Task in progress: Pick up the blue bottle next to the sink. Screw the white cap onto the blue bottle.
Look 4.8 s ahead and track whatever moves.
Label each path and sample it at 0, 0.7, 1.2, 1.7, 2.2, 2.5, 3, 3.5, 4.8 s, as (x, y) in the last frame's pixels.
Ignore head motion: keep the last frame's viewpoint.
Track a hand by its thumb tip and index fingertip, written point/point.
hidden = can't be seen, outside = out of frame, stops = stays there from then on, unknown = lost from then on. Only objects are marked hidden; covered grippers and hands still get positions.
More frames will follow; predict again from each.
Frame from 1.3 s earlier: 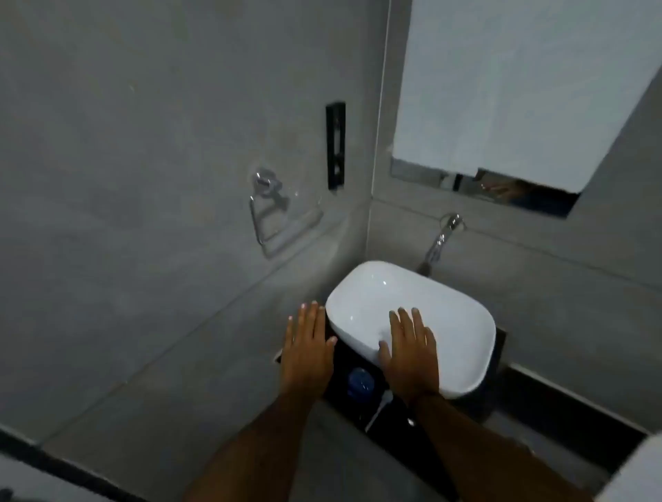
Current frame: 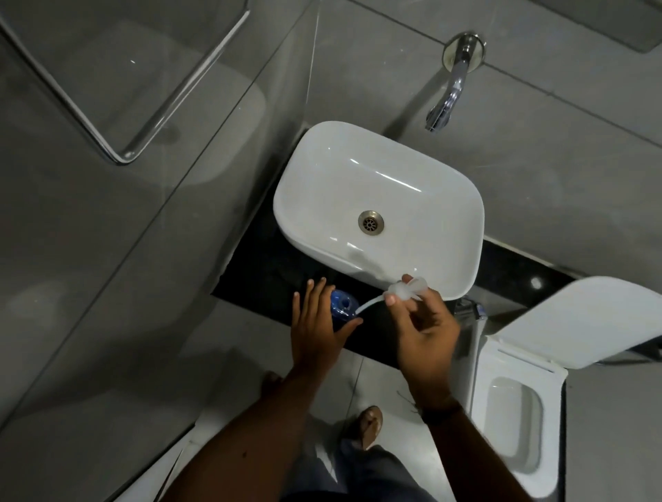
blue bottle: (342, 307) (336, 306) (337, 304) (337, 305) (338, 306) (336, 306) (337, 305) (337, 302) (267, 276)
white pump cap with tube: (402, 291) (350, 304) (349, 298) (349, 304) (349, 305) (348, 304) (348, 304) (348, 303) (279, 267)
left hand: (360, 317)/(330, 288) (352, 311)/(330, 290) (340, 306)/(328, 290) (341, 306)/(327, 289) (345, 311)/(327, 288) (350, 314)/(328, 288) (352, 315)/(329, 289) (343, 316)/(328, 287) (283, 287)/(263, 261)
right hand: (391, 299)/(398, 281) (346, 311)/(347, 292) (338, 319)/(358, 308) (342, 320)/(356, 309) (343, 329)/(341, 286) (339, 311)/(341, 298) (347, 323)/(346, 287) (332, 321)/(349, 289) (290, 291)/(296, 265)

